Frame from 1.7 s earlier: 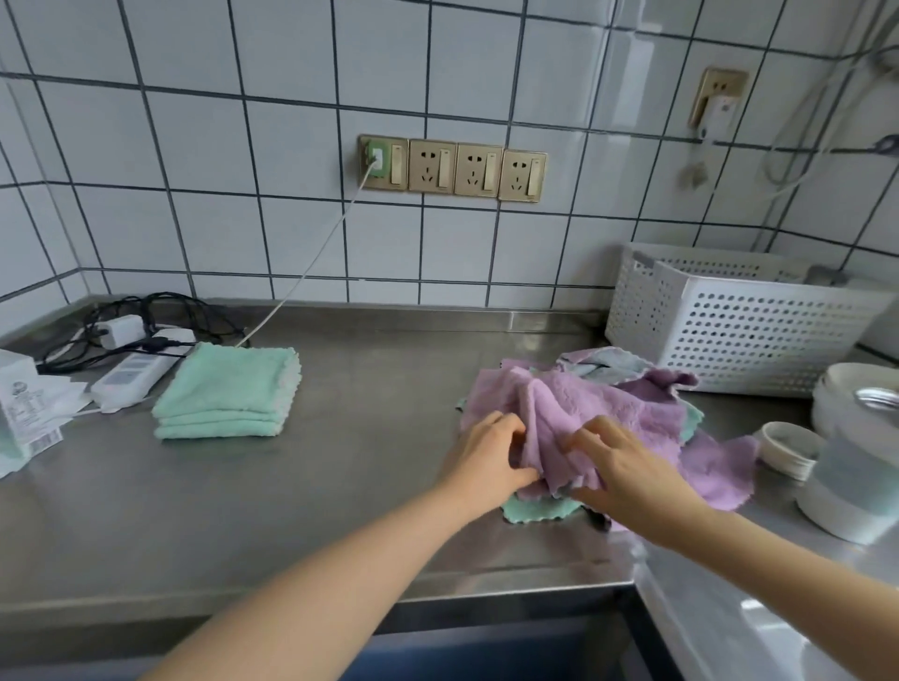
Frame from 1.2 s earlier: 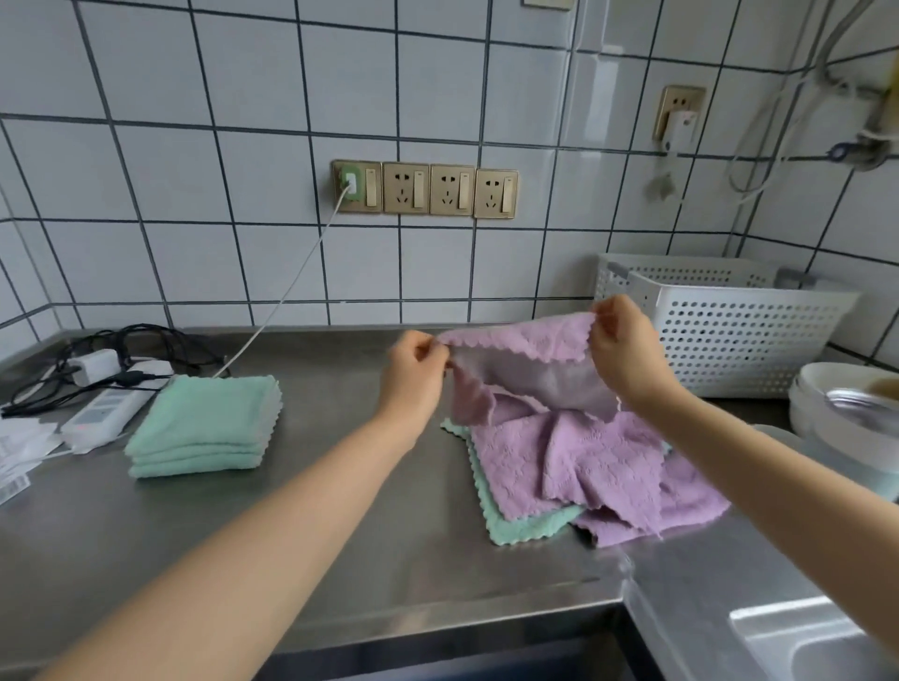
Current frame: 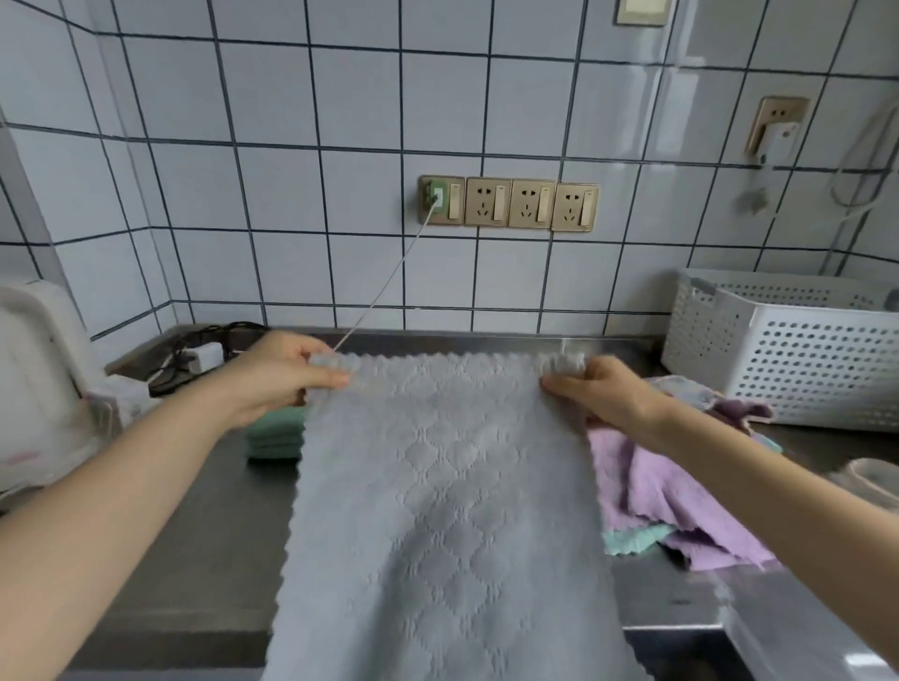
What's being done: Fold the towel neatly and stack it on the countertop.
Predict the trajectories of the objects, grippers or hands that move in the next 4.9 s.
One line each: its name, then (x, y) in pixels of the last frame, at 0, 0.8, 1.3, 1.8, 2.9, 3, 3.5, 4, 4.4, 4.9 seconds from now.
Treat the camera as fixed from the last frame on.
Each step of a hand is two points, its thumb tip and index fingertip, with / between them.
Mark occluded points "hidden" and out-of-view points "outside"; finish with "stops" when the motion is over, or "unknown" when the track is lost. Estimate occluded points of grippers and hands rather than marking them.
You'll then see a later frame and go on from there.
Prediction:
purple towel with grey back: (447, 527) (453, 512) (454, 513) (445, 524) (457, 516) (457, 514) (466, 514) (455, 526) (447, 526) (467, 548)
left hand: (361, 388)/(348, 369) (441, 536)/(454, 494) (412, 580)/(438, 530) (325, 583)/(372, 560) (349, 475)/(339, 481) (351, 471)/(337, 481) (428, 525)/(434, 494) (367, 624)/(379, 541) (488, 602)/(483, 530) (448, 581)/(460, 547)
right hand: (542, 381)/(546, 396) (518, 517)/(509, 508) (517, 624)/(517, 571) (562, 584)/(526, 564) (549, 462)/(553, 470) (547, 462)/(553, 469) (536, 495)/(518, 483) (583, 587)/(548, 564) (549, 565)/(535, 568) (570, 551)/(533, 520)

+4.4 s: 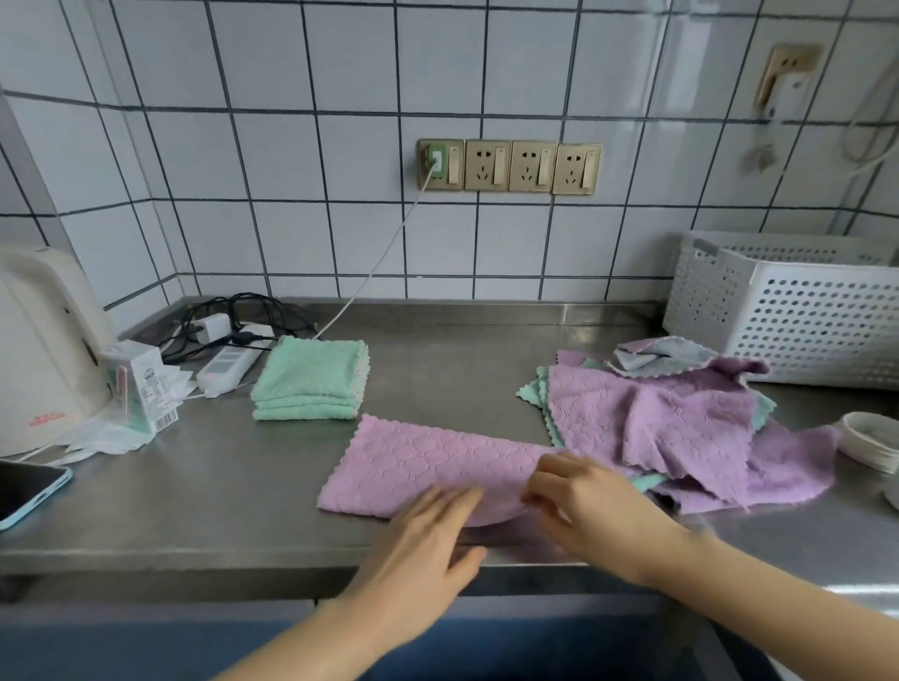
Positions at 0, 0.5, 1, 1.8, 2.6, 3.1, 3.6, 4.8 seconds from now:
purple towel with grey back: (447, 470) (466, 489) (424, 504) (427, 461) (417, 440) (322, 330) (306, 357) (312, 355)
left hand: (486, 539)/(482, 476) (448, 520)/(460, 493) (368, 523)/(405, 507) (386, 440)/(366, 456) (390, 417)/(372, 403) (295, 335)/(269, 301) (270, 367)/(273, 341) (527, 426)/(538, 412)
right hand: (544, 506)/(531, 510) (564, 495)/(530, 467) (489, 525)/(472, 516) (486, 435)/(491, 448) (473, 421)/(481, 443) (367, 331)/(366, 344) (348, 353)/(360, 347) (623, 442)/(614, 428)

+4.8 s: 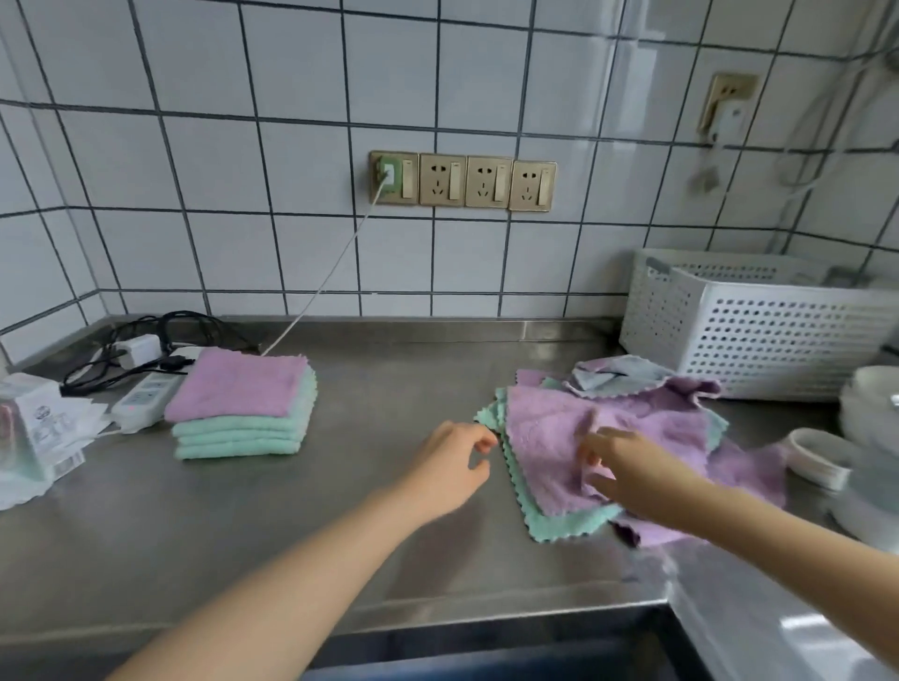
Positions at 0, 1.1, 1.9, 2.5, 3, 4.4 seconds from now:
purple towel with grey back: (604, 438) (607, 381) (452, 439) (431, 529) (430, 518) (407, 498)
left hand: (484, 458)/(495, 442) (542, 392)/(543, 402) (360, 282)/(358, 285) (316, 408)/(321, 403) (374, 576)/(394, 529) (281, 478)/(265, 495)
right hand: (583, 472)/(574, 457) (714, 327)/(698, 327) (611, 280)/(606, 293) (520, 406)/(516, 408) (492, 563)/(483, 558) (508, 468)/(519, 484)

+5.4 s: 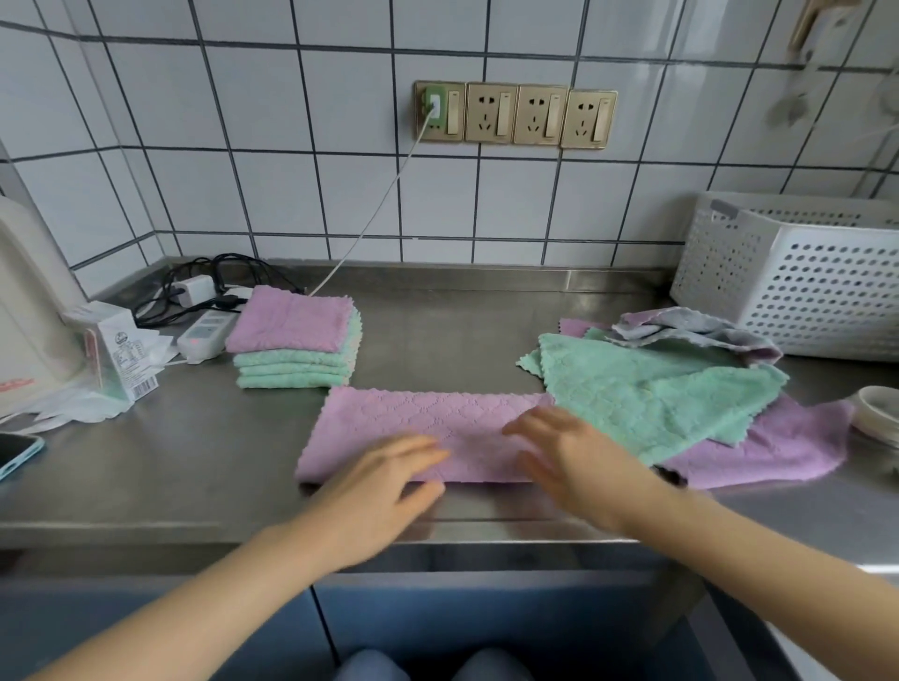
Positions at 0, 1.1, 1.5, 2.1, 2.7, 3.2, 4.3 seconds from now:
purple towel with grey back: (435, 434) (456, 453) (436, 491) (406, 501) (408, 440) (405, 444) (385, 422)
left hand: (447, 480)/(453, 444) (491, 522)/(503, 477) (366, 533)/(422, 486) (329, 525)/(373, 503) (358, 424)/(346, 436) (360, 443)/(361, 408) (329, 404)/(318, 356)
right hand: (525, 451)/(512, 442) (516, 523)/(519, 537) (538, 503)/(506, 458) (460, 518)/(436, 505) (448, 407)/(449, 424) (450, 412)/(459, 397) (420, 398)/(419, 368)

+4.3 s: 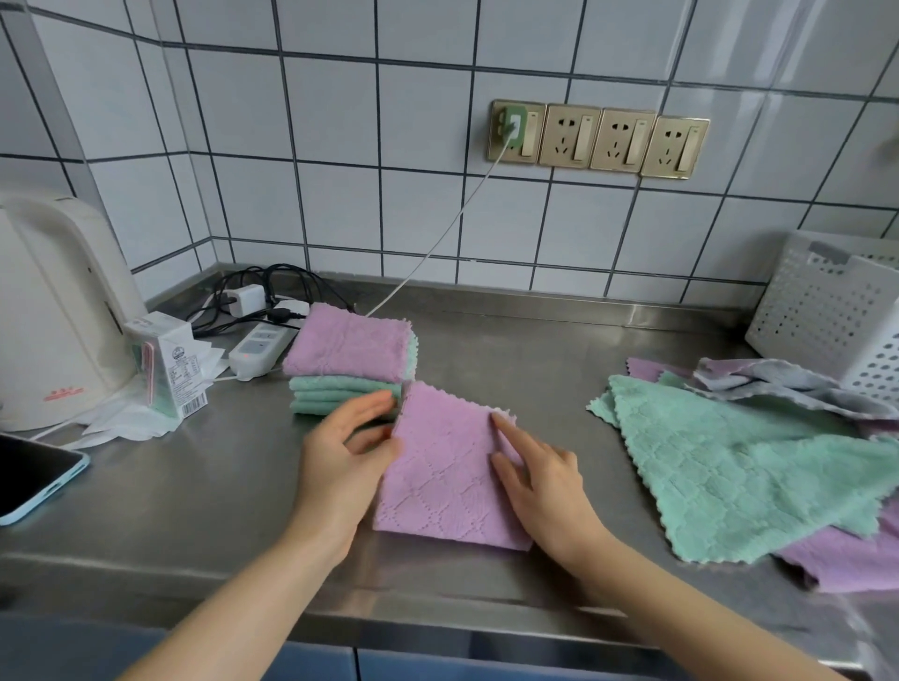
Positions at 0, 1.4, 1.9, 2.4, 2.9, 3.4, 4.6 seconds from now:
purple towel with grey back: (449, 468) (360, 340) stops
green towel with pink back: (737, 470) (737, 470) (737, 470) (737, 470) (719, 456) (723, 416) (522, 369)
left hand: (397, 447)/(391, 393) (316, 346)/(312, 315) (328, 332)/(339, 310) (597, 480)/(611, 466) (657, 544)/(677, 546) (701, 386)/(726, 385) (431, 256)/(455, 253)
right hand: (495, 447)/(491, 410) (402, 342)/(391, 323) (466, 359)/(457, 347) (742, 512)/(719, 500) (763, 560)/(753, 510) (861, 448)/(845, 432) (749, 295)/(739, 334)

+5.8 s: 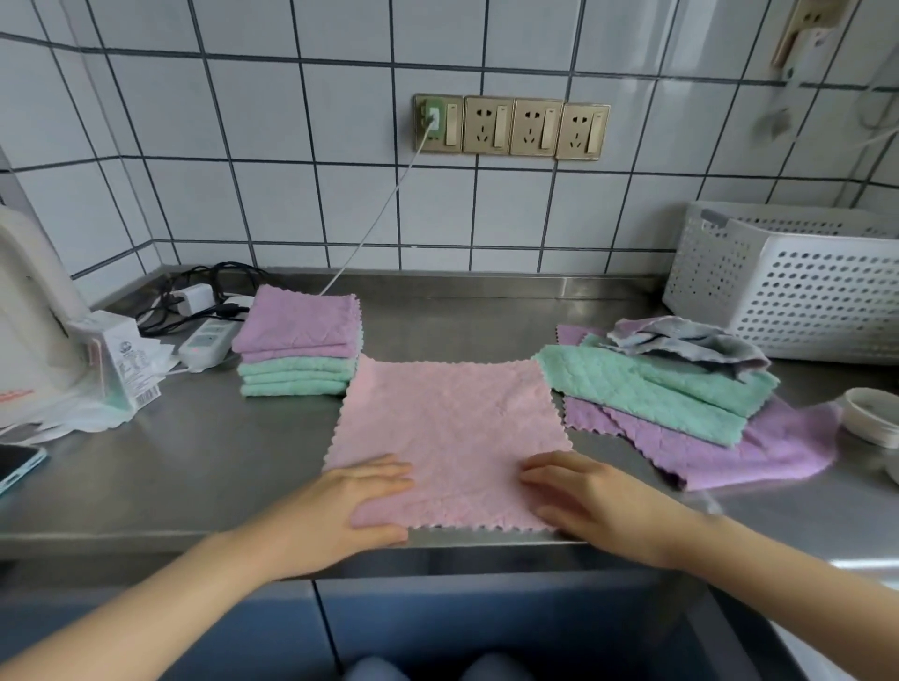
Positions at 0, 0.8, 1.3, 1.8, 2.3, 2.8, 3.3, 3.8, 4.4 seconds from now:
green towel with pink back: (447, 440) (473, 472) (465, 452) (461, 447) (455, 442) (460, 448) (465, 472) (462, 515) (462, 472)
left hand: (409, 535)/(421, 475) (345, 480)/(341, 489) (355, 429)/(346, 433) (349, 417)/(338, 433) (482, 507)/(482, 459) (427, 515)/(421, 463) (484, 522)/(506, 490) (382, 558)/(449, 514) (392, 481)/(397, 497)
right hand: (535, 511)/(516, 473) (621, 483)/(652, 497) (557, 405)/(566, 421) (556, 404)/(566, 424) (523, 478)/(506, 477) (590, 496)/(552, 467) (557, 476)/(531, 448) (531, 517)/(489, 511) (511, 468)/(531, 485)

